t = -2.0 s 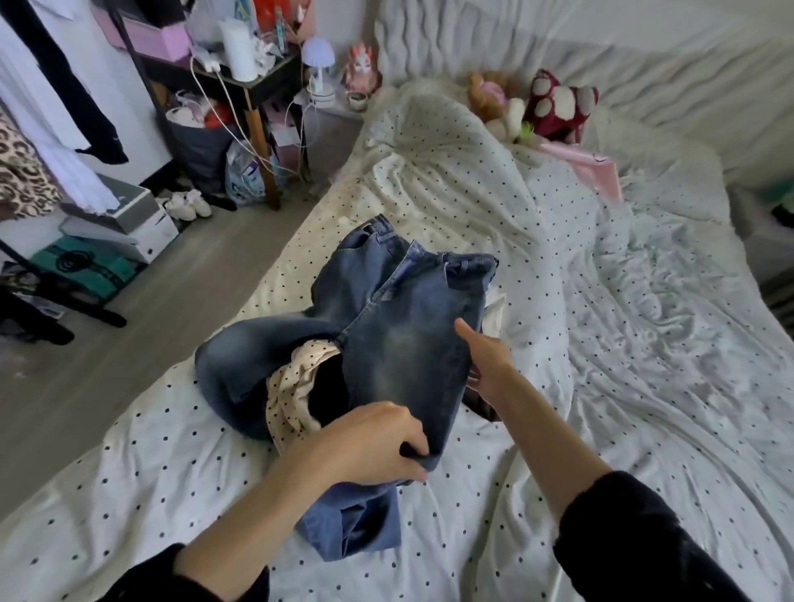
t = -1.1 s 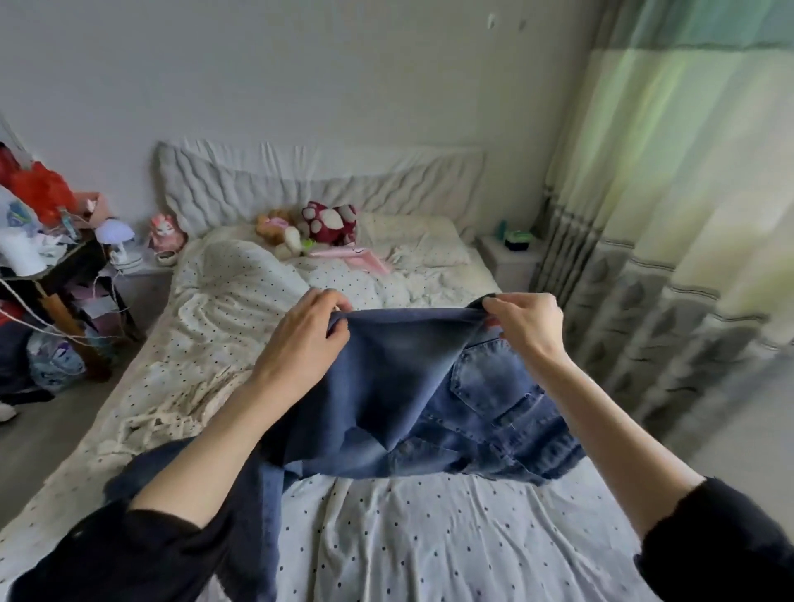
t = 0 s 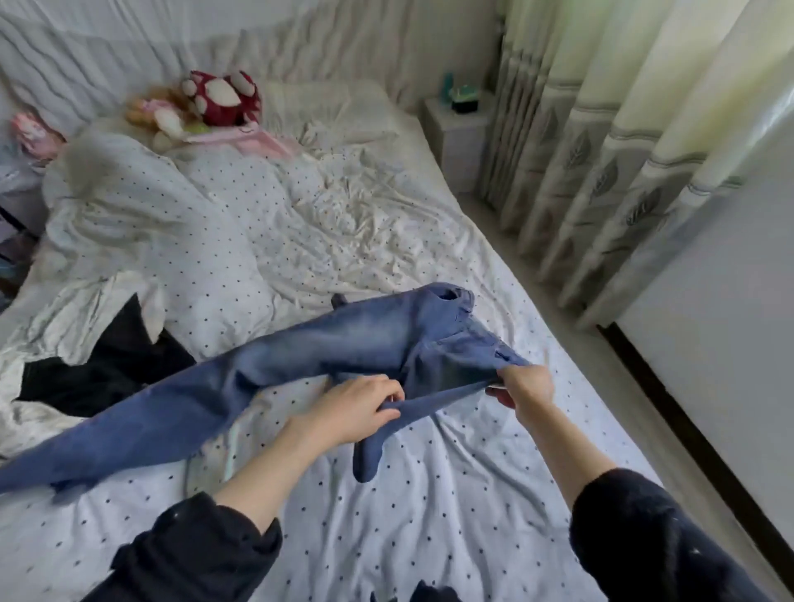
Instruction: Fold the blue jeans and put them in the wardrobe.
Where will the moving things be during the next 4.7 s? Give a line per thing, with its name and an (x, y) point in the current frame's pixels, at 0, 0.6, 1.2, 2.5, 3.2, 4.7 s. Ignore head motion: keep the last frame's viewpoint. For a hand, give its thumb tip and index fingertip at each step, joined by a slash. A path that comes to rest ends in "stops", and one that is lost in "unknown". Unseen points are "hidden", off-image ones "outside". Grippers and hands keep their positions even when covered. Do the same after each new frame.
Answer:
blue jeans: (366, 338) (364, 350) (353, 376) (294, 542) (285, 483) (192, 390)
left hand: (399, 407)/(401, 401) (338, 431)/(344, 415) (358, 466)/(354, 462) (149, 528)/(138, 533) outside outside
right hand: (506, 376)/(503, 378) (481, 436)/(504, 438) (389, 422)/(398, 427) (259, 515)/(262, 510) (141, 544)/(141, 551) (94, 397)/(102, 391)

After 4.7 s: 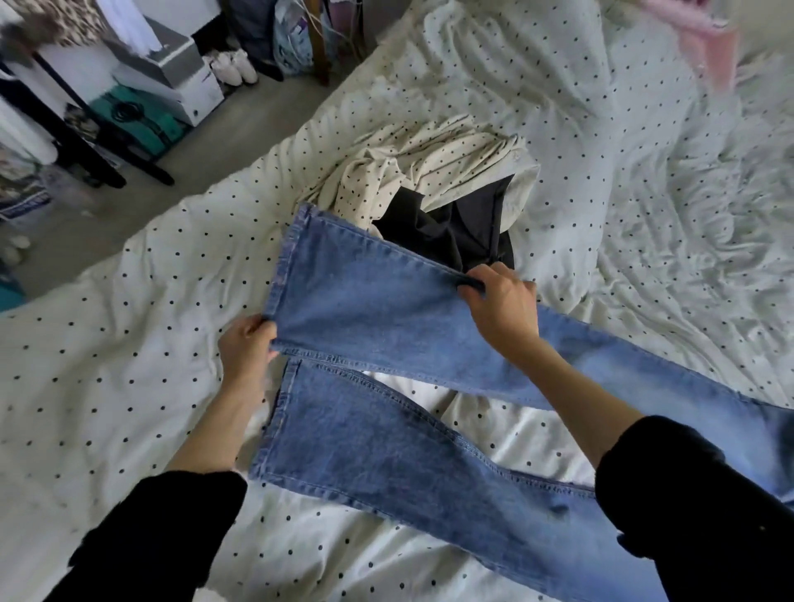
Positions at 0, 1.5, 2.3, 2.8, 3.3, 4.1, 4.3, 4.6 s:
blue jeans: (583, 366) (645, 527) outside outside outside outside (760, 520) (725, 499)
left hand: (271, 332)/(277, 327) (746, 521)/(725, 502) outside outside outside outside/(793, 513) (750, 450)/(739, 447) (723, 439)/(713, 434)
right hand: (469, 282)/(469, 275) outside outside outside outside outside outside outside

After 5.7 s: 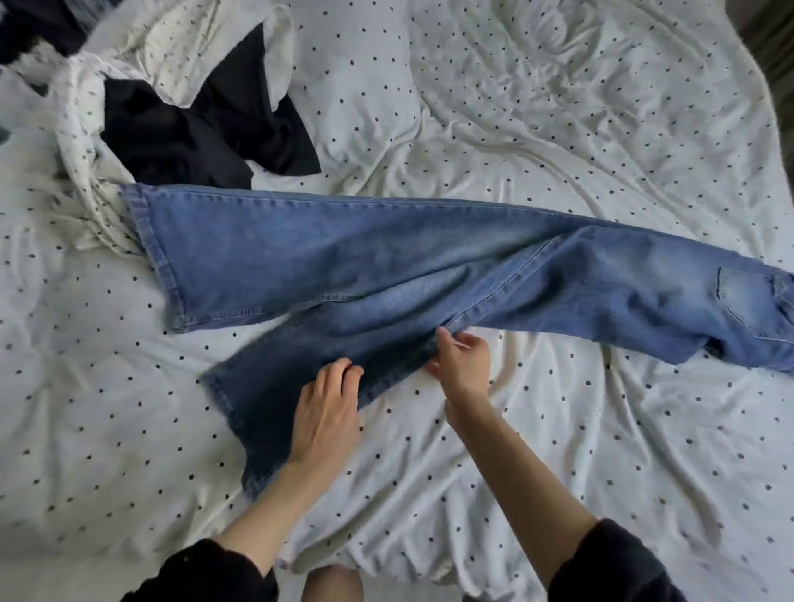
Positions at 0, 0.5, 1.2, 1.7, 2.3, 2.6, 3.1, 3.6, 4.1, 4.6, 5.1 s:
blue jeans: (496, 279) (447, 273) (412, 248) (397, 262) (375, 249) (388, 253) (402, 256) (482, 241) (540, 259) (507, 265) (655, 259)
left hand: (345, 434)/(349, 388) (227, 251)/(230, 250) (164, 213)/(140, 180) (188, 307)/(172, 324) (181, 207)/(160, 211) (185, 234)/(162, 237) (177, 206)/(167, 214) (308, 174)/(295, 162) (326, 219)/(330, 205) (308, 234)/(311, 222) (539, 205)/(508, 150)
right hand: (435, 330)/(440, 338) (385, 243)/(373, 268) (296, 268)/(317, 216) (308, 323)/(284, 292) (247, 248)/(240, 195) (279, 280)/(281, 235) (271, 299)/(282, 256) (379, 247)/(361, 249) (395, 241)/(386, 239) (364, 255)/(377, 216) (589, 217)/(544, 217)

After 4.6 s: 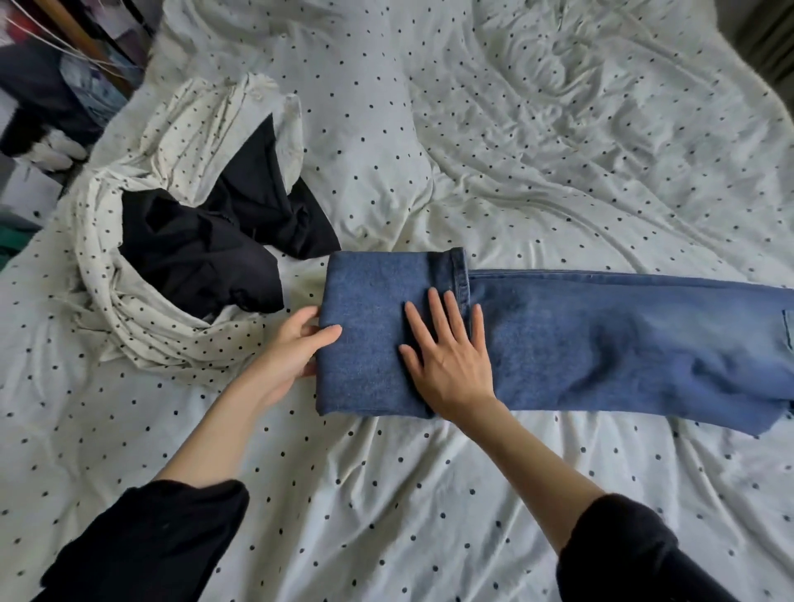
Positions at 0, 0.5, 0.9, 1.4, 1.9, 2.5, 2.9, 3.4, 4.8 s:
blue jeans: (558, 341) (745, 347) (709, 352) (716, 358) (618, 357) (691, 337) (668, 338) outside (738, 358)
left hand: (340, 325)/(340, 309) (602, 297)/(553, 232) (498, 321)/(472, 304) (513, 335)/(517, 326) (439, 274)/(455, 260) (615, 359)/(627, 337) (540, 329)/(535, 320) outside (688, 327)/(679, 326)
right hand: (401, 342)/(409, 296) (652, 296)/(600, 297) (603, 356)/(611, 320) (566, 359)/(571, 316) (460, 334)/(465, 290) (673, 367)/(676, 327) (616, 382)/(614, 336) outside outside/(784, 347)

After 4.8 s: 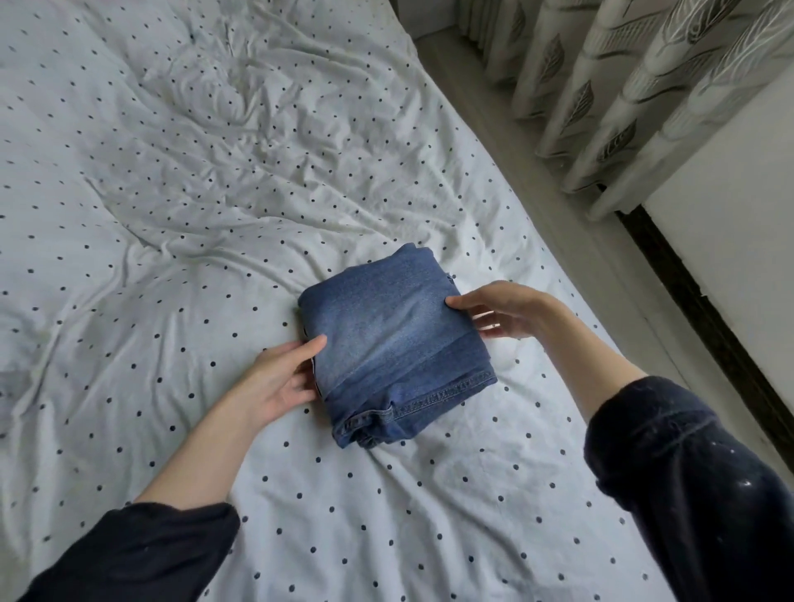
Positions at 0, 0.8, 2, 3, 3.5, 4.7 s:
blue jeans: (395, 348) (493, 442) hidden hidden hidden hidden
left hand: (328, 343)/(328, 343) (358, 419)/(384, 394) unknown
right hand: (445, 305)/(450, 311) (678, 478)/(675, 464) unknown

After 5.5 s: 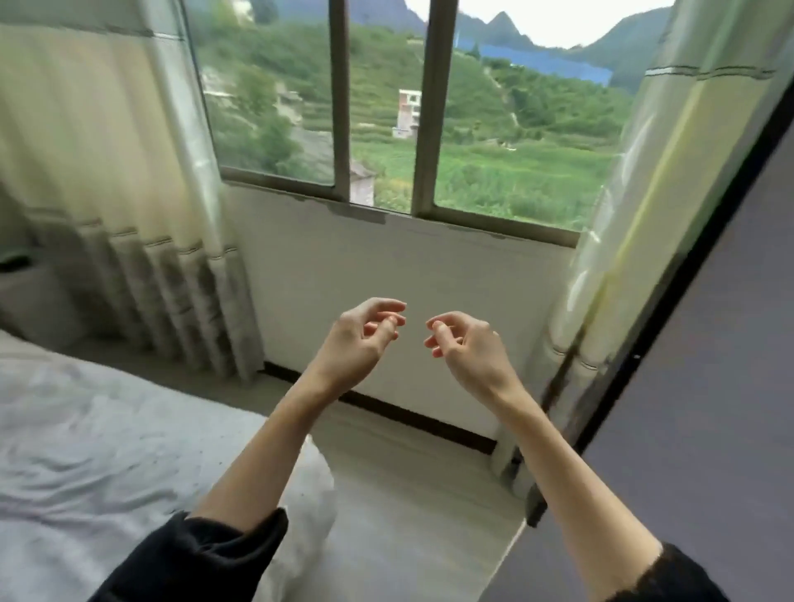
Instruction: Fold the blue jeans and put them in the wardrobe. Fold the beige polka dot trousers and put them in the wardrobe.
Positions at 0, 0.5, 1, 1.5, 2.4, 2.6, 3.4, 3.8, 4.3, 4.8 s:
left hand: (393, 318)/(409, 307) outside unknown
right hand: (434, 323)/(422, 326) outside outside unknown

